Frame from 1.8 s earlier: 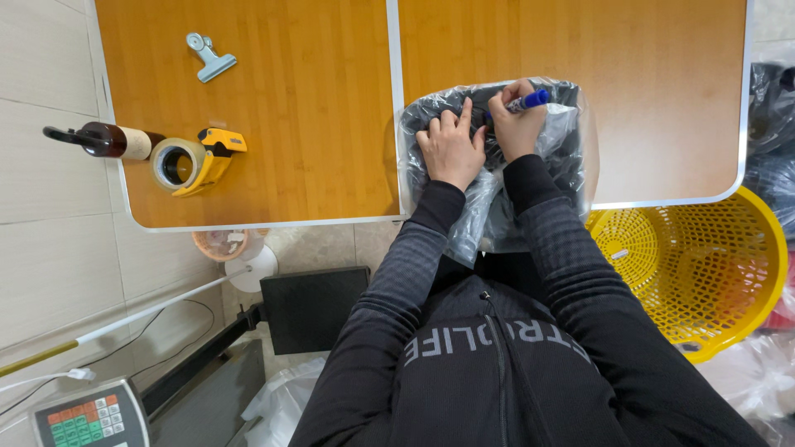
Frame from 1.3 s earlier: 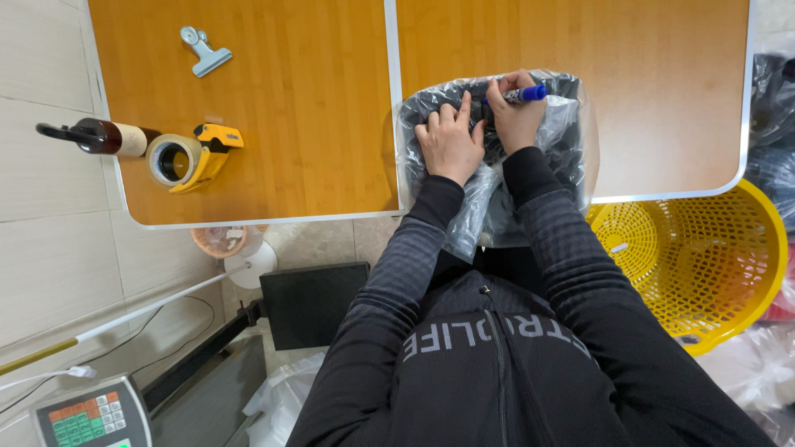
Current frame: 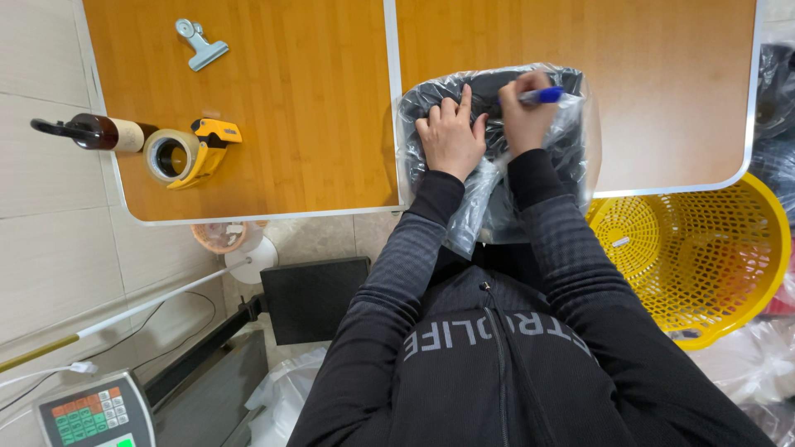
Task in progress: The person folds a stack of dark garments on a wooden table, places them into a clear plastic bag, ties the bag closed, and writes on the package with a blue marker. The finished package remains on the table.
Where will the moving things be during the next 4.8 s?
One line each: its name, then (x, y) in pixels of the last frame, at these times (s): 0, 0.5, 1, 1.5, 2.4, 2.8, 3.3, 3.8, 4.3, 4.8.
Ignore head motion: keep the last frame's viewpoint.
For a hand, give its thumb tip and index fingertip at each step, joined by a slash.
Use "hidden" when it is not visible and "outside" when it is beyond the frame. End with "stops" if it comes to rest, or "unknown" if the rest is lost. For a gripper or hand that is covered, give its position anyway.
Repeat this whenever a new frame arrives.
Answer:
blue marker pen: (532, 97) (532, 95) (531, 95) (536, 98) (561, 94) (554, 94) (548, 94) (566, 100) (536, 90) (532, 88)
right hand: (508, 83)/(518, 91) (507, 81)/(516, 91) (509, 82)/(517, 93) (512, 85)/(520, 94) (536, 74)/(544, 84) (528, 72)/(537, 83) (524, 85)/(533, 93) (543, 78)/(552, 86) (509, 70)/(519, 84) (508, 73)/(515, 85)

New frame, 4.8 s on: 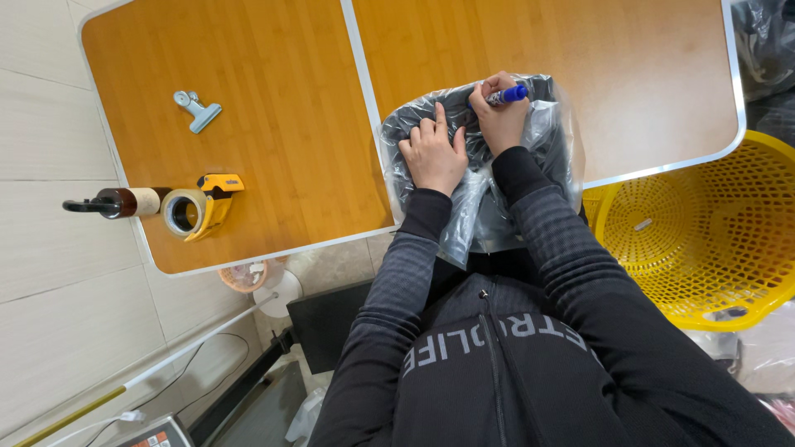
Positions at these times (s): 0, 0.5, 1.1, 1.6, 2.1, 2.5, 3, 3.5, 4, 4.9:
blue marker pen: (502, 96) (526, 94) (609, 181) (689, 270) (673, 282) (671, 289) (685, 305) (677, 339) (668, 403) (492, 368)
small blue marker cap: hidden hidden (463, 173) (515, 223) (519, 235) (529, 247) (532, 263) (543, 280) (570, 348) (491, 315)
left hand: (462, 130)/(438, 105) (461, 131)/(438, 107) (474, 174)/(457, 134) (523, 227)/(525, 209) (532, 240)/(528, 217) (545, 253)/(538, 227) (551, 267)/(539, 242) (566, 286)/(551, 256) (602, 360)/(574, 321) (510, 327)/(494, 290)
right hand: (476, 85)/(486, 96) (492, 76)/(511, 80) (578, 172)/(585, 155) (605, 233)/(616, 211) (593, 236)/(607, 214) (584, 241)/(594, 219) (601, 264)/(581, 237) (777, 327)/(721, 271) outside/(741, 433) (688, 338)/(658, 336)

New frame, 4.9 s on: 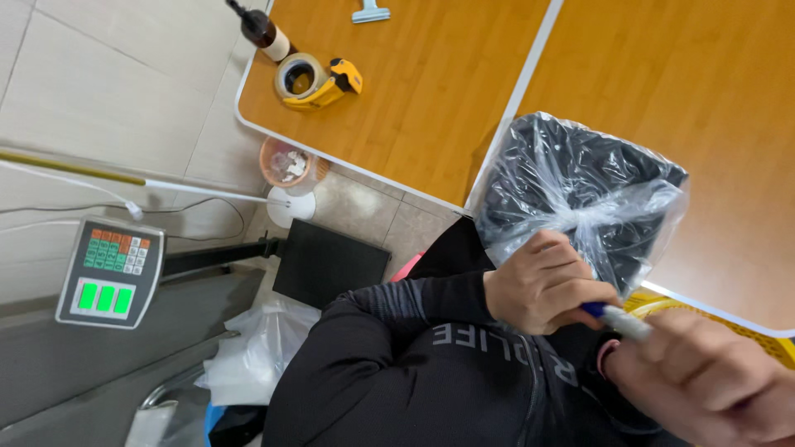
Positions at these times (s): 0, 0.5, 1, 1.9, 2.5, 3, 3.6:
blue marker pen: (646, 332) (404, 108) (320, 89) (348, 87) stops
clear plastic bag of dark garments: (578, 206) (578, 206) (578, 206) (578, 206) (583, 199) (590, 200) (595, 199)
left hand: (606, 330)/(616, 289) (419, 149)/(442, 153) (311, 85)/(329, 81) (575, 230)/(582, 207) (556, 269)/(565, 214) (536, 245)/(550, 231) (528, 210)/(536, 202)
right hand: (788, 436)/(748, 421) (542, 216)/(583, 159) (564, 289)/(573, 250) (606, 252)/(648, 227) (656, 196)/(678, 195) (727, 176)/(737, 182) (761, 201)/(744, 188)

